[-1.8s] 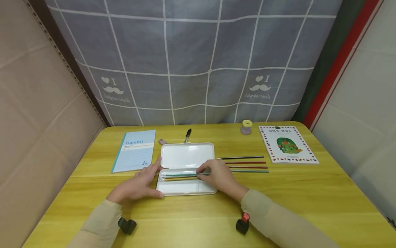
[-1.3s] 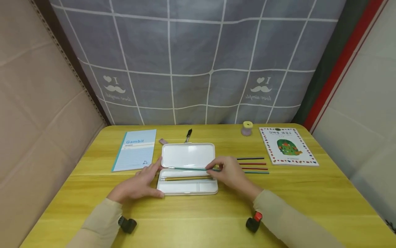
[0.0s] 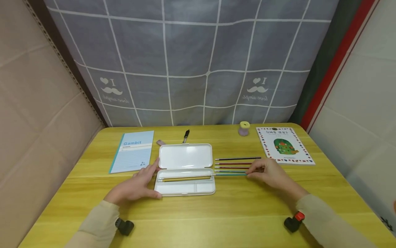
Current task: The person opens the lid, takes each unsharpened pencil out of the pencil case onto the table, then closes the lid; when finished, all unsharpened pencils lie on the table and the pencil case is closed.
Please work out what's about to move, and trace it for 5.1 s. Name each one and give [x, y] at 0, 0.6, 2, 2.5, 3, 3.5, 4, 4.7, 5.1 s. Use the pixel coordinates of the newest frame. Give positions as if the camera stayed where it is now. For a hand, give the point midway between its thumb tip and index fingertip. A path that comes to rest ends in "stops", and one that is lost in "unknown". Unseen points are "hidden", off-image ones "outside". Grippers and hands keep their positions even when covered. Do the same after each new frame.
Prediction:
golden-yellow paintbrush: [185, 178] [185, 178] [185, 178] [185, 178] [185, 178] [185, 177] [190, 170] [209, 171] [227, 173]
right hand: [247, 176] [252, 178] [230, 169] [201, 176] [195, 177] [194, 178] [199, 172] [219, 171] [237, 175]

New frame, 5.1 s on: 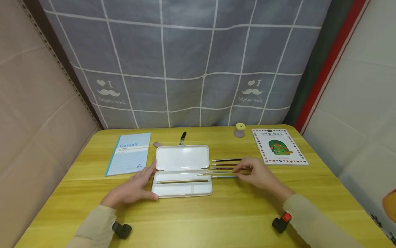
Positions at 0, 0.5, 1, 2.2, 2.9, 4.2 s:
golden-yellow paintbrush: [225, 174] [237, 177] [238, 177] [239, 180] stops
right hand: [234, 175] [241, 180] [247, 180] [248, 183] [237, 172] [196, 179]

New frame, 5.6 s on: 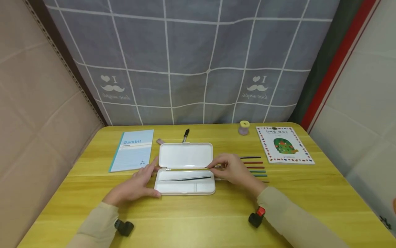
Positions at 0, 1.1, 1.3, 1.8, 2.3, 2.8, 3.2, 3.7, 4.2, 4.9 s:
ochre-yellow paintbrush: [197, 169] [218, 174] [224, 175] [240, 180] [247, 186] [246, 186] [242, 194] stops
right hand: [209, 170] [233, 175] [239, 176] [255, 184] [259, 187] [257, 188] [246, 179] [208, 175] [196, 176] [192, 180]

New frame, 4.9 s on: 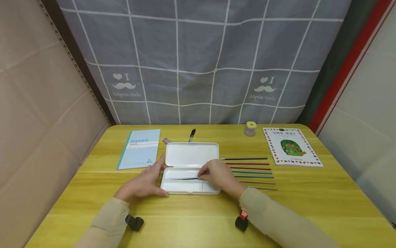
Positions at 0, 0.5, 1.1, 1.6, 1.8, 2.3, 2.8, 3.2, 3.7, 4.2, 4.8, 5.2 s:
black paintbrush: [192, 178] [197, 172] [208, 175] [223, 177] [227, 178] [239, 182] [246, 185] [250, 186] [251, 190] [251, 193] stops
right hand: [198, 179] [203, 175] [219, 177] [233, 179] [237, 181] [248, 186] [255, 188] [260, 189] [263, 194] [261, 196] [260, 197] [256, 190]

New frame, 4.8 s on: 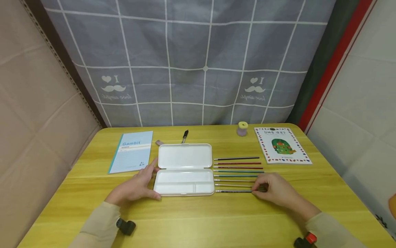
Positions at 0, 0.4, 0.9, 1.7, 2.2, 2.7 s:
white plastic pencil case: [184, 170] [184, 170] [184, 170] [184, 170] [184, 175] [183, 180]
right hand: [253, 195] [249, 188] [223, 162] [210, 154] [216, 166] [218, 188]

